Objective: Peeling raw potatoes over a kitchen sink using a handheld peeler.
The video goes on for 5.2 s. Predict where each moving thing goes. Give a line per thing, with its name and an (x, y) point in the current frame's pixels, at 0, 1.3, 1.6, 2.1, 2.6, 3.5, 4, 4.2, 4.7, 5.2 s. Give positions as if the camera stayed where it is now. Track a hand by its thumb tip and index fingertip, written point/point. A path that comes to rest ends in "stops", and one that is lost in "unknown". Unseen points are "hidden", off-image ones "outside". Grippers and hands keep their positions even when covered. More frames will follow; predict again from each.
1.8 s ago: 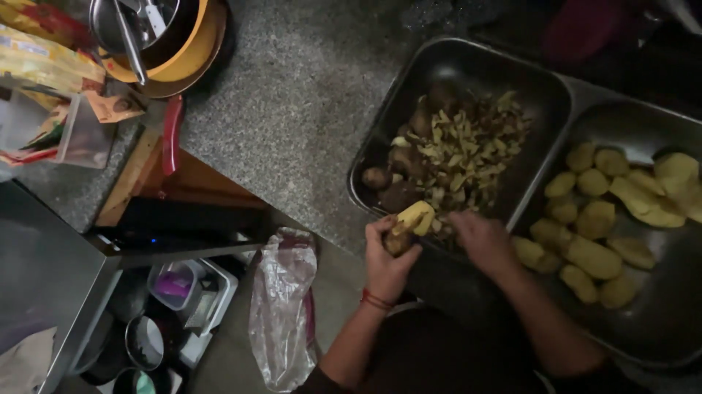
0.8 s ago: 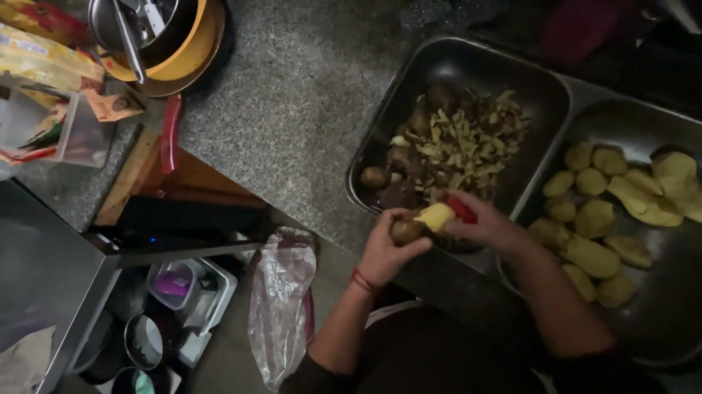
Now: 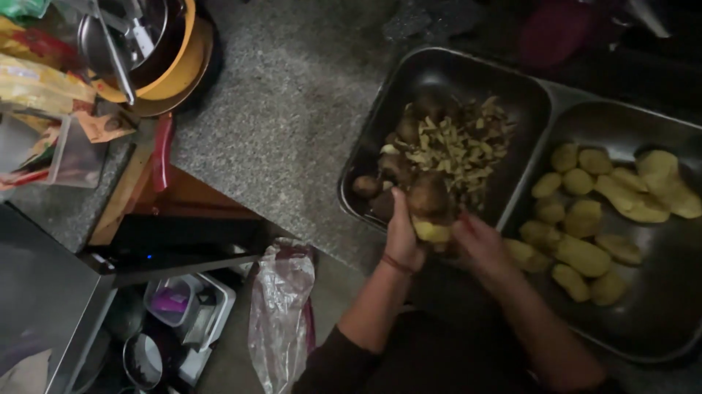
partly peeled potato: (430, 210) (411, 227) (410, 232) (413, 233) (412, 236) (404, 228) (407, 232) (404, 234) (409, 240) (411, 243)
red handheld peeler: (462, 220) (460, 214) (456, 217) (452, 219) (460, 222) (476, 231) (435, 239) (456, 213) (454, 221) (462, 209)
left hand: (397, 191)/(432, 186) (425, 245)/(407, 202) (425, 251)/(412, 215) (425, 259)/(415, 218) (415, 258)/(412, 214) (416, 246)/(396, 212) (420, 249)/(401, 220) (419, 251)/(397, 220) (413, 263)/(399, 221) (417, 267)/(403, 220)
right hand: (463, 219)/(450, 215) (458, 222)/(459, 213) (460, 224)/(457, 220) (456, 226)/(454, 224) (457, 222)/(458, 231) (475, 231)/(475, 239) (442, 248)/(448, 242) (456, 230)/(454, 223) (459, 231)/(453, 228) (462, 221)/(467, 221)

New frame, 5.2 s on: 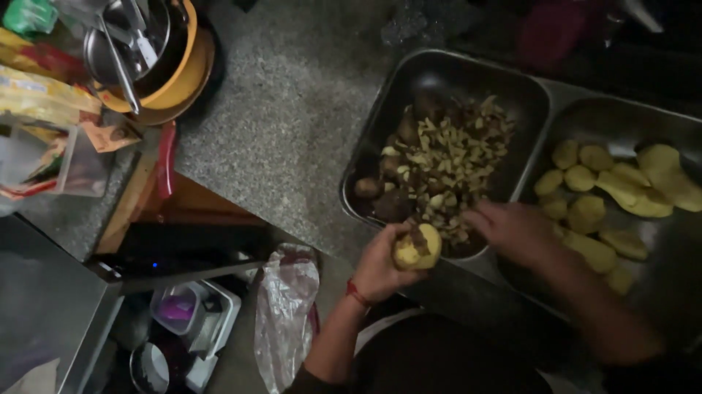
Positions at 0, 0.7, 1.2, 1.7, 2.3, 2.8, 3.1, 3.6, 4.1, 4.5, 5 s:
partly peeled potato: (417, 246) (411, 241) (413, 242) (414, 242) (407, 234) (406, 240) (407, 244) (413, 242) (401, 236) (404, 244) (404, 240)
red handheld peeler: (467, 211) (446, 227) (446, 235) (446, 233) (438, 229) (440, 227) (453, 221) (441, 227) (452, 217) (465, 200) (452, 226)
left hand: (424, 270)/(409, 223) (418, 257)/(397, 229) (414, 263)/(397, 228) (429, 266)/(400, 226) (418, 256)/(404, 224) (419, 260)/(398, 222) (419, 263)/(399, 224) (418, 268)/(413, 224) (419, 263)/(397, 222) (416, 266)/(394, 225) (413, 264)/(398, 225)
right hand: (468, 223)/(472, 223) (454, 243)/(451, 228) (451, 246)/(455, 239) (434, 238)/(435, 222) (443, 236)/(448, 228) (449, 240)/(443, 232) (451, 220)/(459, 226) (446, 231)/(443, 229) (455, 225)/(457, 219) (458, 210)/(463, 203) (453, 235)/(452, 233)

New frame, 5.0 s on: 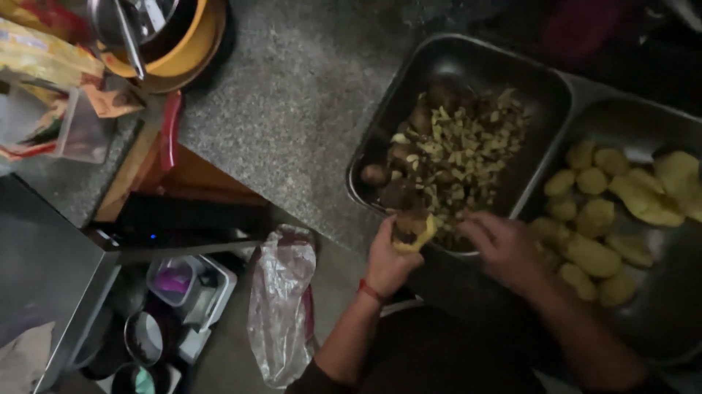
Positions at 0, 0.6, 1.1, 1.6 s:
partly peeled potato: (414, 231) (427, 244) (427, 255) (441, 244)
left hand: (421, 256)/(408, 215) (425, 268)/(423, 223) (424, 276)/(429, 234) (450, 275)/(440, 213)
right hand: (465, 229)/(464, 226) (473, 235)/(471, 234) (482, 233)/(475, 231) (470, 218)/(459, 215)

